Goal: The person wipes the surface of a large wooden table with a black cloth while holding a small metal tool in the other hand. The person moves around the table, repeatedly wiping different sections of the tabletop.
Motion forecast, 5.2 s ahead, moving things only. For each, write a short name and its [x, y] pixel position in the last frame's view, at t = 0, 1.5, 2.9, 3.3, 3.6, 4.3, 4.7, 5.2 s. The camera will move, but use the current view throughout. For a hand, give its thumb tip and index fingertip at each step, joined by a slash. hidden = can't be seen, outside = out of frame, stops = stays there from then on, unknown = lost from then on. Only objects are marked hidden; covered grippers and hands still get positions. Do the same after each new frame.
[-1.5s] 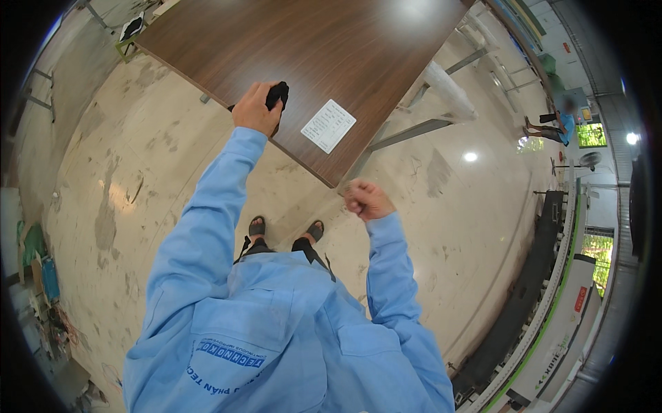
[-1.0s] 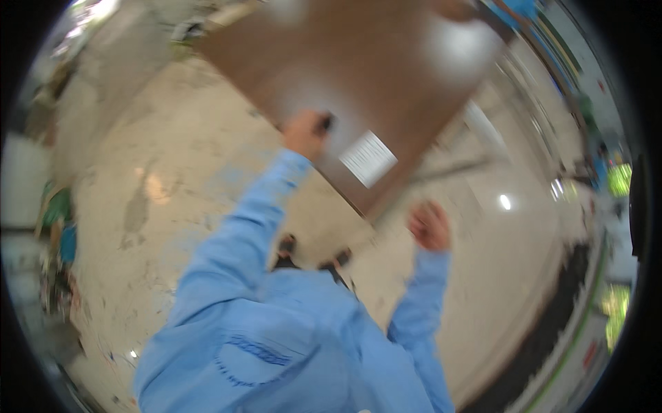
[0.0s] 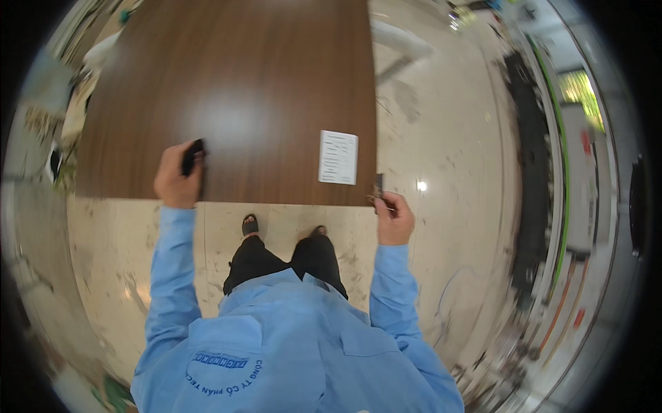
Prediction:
black cloth: [193, 157] [319, 265] [258, 178] [353, 120] [339, 68] [324, 5] outside outside
thin metal scraper blade: [379, 188] [341, 257] [375, 237] [370, 251] [400, 232] [449, 222] [467, 141] [427, 36]
left hand: [197, 153]/[193, 141] [331, 268]/[325, 262] [265, 184]/[268, 161] [351, 123]/[354, 95] [346, 70]/[334, 43] [326, 4]/outside outside outside
right hand: [377, 203]/[382, 196] [329, 277]/[327, 275] [363, 252]/[360, 248] [362, 260]/[359, 260] [395, 243]/[393, 243] [444, 225]/[443, 229] [465, 145]/[465, 149] [430, 40]/[429, 42]

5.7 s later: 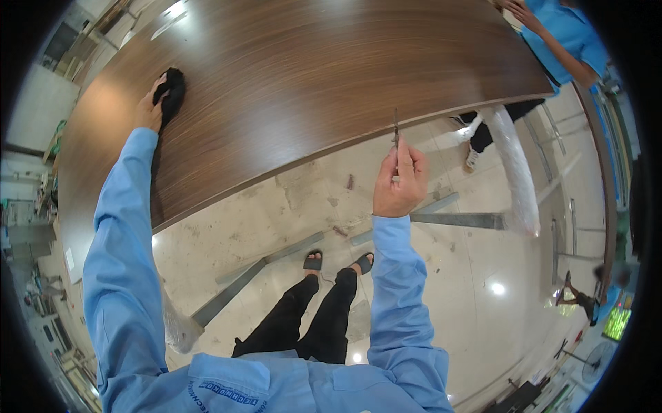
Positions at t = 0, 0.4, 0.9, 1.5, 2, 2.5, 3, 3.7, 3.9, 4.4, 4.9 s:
black cloth: [171, 93] [165, 99] [268, 128] [394, 98] [416, 83] [305, 38] [304, 37] stops
thin metal scraper blade: [396, 132] [371, 166] [339, 208] [419, 204] [468, 125] [431, 141] [402, 139] [400, 135] [445, 120] [451, 121] [437, 127]
left hand: [167, 88]/[167, 71] [156, 102]/[158, 83] [263, 169]/[277, 136] [386, 136]/[417, 122] [423, 106]/[429, 92] [316, 37]/[319, 28] [315, 36]/[317, 28] [309, 36]/[311, 28] unknown
right hand: [392, 152]/[398, 135] [307, 190]/[307, 172] [336, 227]/[338, 212] [409, 221]/[418, 210] [457, 144]/[466, 135] [420, 150]/[431, 134] [402, 149]/[410, 142] [408, 143]/[408, 138] [440, 132]/[444, 128] [443, 132]/[452, 130] [434, 134]/[437, 129]

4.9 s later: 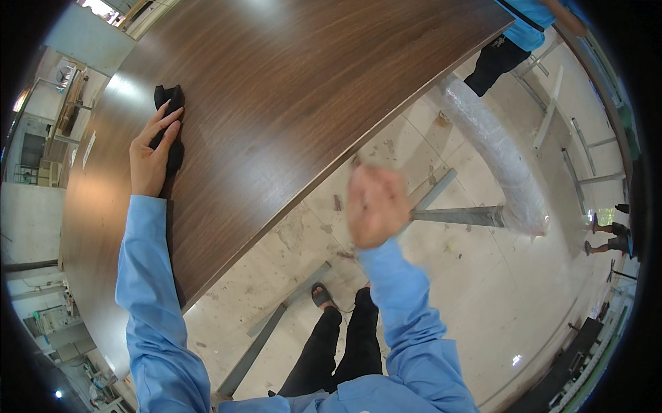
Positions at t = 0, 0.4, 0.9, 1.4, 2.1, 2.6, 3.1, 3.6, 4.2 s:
black cloth: [170, 126] [168, 126] [164, 130] [163, 129] [341, 80] [347, 75] [354, 70] stops
thin metal scraper blade: [357, 161] [361, 147] [427, 85] [395, 109] [446, 56] [420, 93] [419, 76] [434, 70] [481, 51]
left hand: [176, 122]/[178, 111] [175, 123]/[176, 111] [173, 125]/[173, 112] [169, 126]/[172, 113] [366, 125]/[363, 76] unknown
right hand: [359, 170]/[355, 168] [374, 155]/[375, 147] [416, 116]/[419, 111] [409, 110]/[415, 102] [444, 81]/[446, 76] [432, 93]/[437, 89] [441, 81]/[444, 78] [449, 76]/[451, 71] [483, 59]/[484, 57]

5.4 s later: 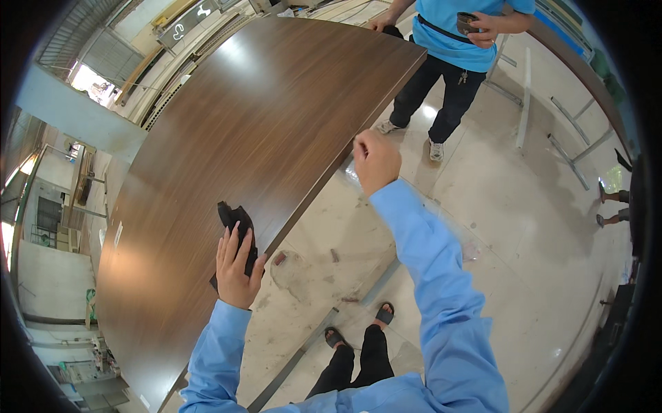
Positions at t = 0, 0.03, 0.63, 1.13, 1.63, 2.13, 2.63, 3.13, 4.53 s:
black cloth: [239, 235] [239, 236] [241, 229] [302, 154] [218, 257] [185, 312] [184, 311] [171, 347] [157, 387]
thin metal scraper blade: hidden hidden [352, 129] [410, 153] [383, 111] [309, 198] [241, 283] [216, 333] [187, 372]
left hand: [262, 255]/[249, 230] [262, 254]/[249, 229] [266, 250]/[253, 226] [318, 184]/[317, 151] [236, 286]/[225, 259] [194, 328]/[188, 312] [197, 325]/[190, 309] [178, 356]/[170, 345] [164, 391]/[158, 387]
right hand: [358, 141]/[361, 142] [355, 143]/[358, 143] [350, 157]/[351, 157] [402, 167]/[406, 168] [385, 133]/[387, 129] [309, 214]/[306, 211] [264, 279]/[257, 276] [233, 332]/[225, 331] [196, 377]/[188, 373]

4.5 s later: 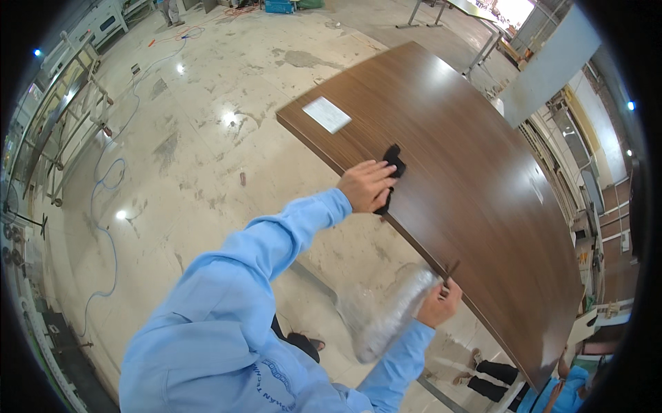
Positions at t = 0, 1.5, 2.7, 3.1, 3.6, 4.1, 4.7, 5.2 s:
black cloth: [390, 174] [383, 108] [384, 113] [384, 114] [385, 114] [385, 114] stops
thin metal scraper blade: [448, 275] [318, 144] [296, 138] [302, 140] [284, 121] [285, 155] [291, 146] [290, 141]
left hand: [384, 189]/[393, 180] [378, 107]/[385, 113] [380, 112]/[388, 119] [380, 113]/[388, 120] [380, 113]/[388, 120] [380, 112]/[387, 119] [381, 112]/[387, 119] [377, 107]/[382, 113]
right hand: [441, 286]/[449, 279] [293, 151]/[305, 140] [282, 143]/[293, 132] [279, 146]/[289, 138] [282, 135]/[287, 127] [274, 145]/[278, 147] [286, 134]/[286, 141] [282, 138]/[283, 137]

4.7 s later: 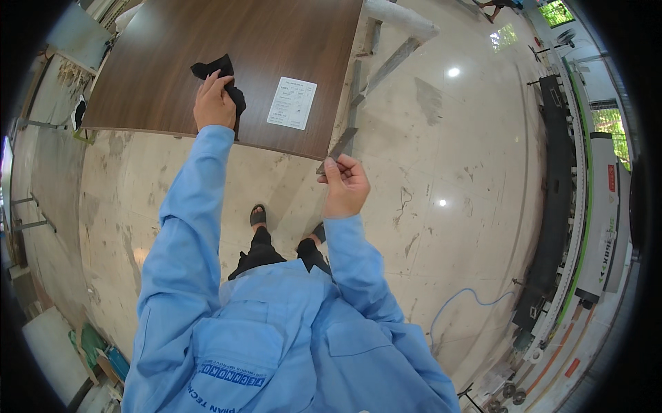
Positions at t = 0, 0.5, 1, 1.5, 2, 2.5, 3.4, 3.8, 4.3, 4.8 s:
black cloth: [222, 85] [223, 89] [192, 86] [222, 97] [186, 104] [185, 100] [185, 101] [185, 100] [186, 100] [189, 104]
thin metal scraper blade: [339, 148] [334, 152] [329, 157] [329, 163] [339, 170] [332, 165] [350, 152] [331, 148] [328, 142] [326, 158]
left hand: [223, 88]/[230, 78] [216, 98]/[226, 85] [188, 100]/[198, 86] [207, 117]/[221, 107] [175, 126]/[186, 114] [174, 119]/[186, 111] [173, 118]/[185, 110] [173, 118]/[185, 108] [173, 119]/[186, 110] [179, 126]/[189, 115]
right hand: [328, 164]/[333, 160] [334, 166]/[336, 162] [325, 166]/[328, 162] [328, 170]/[329, 169] [334, 178]/[338, 175] [319, 173]/[321, 170] [334, 165]/[339, 167] [334, 165]/[336, 168] [335, 164]/[337, 168] [321, 165]/[326, 170]

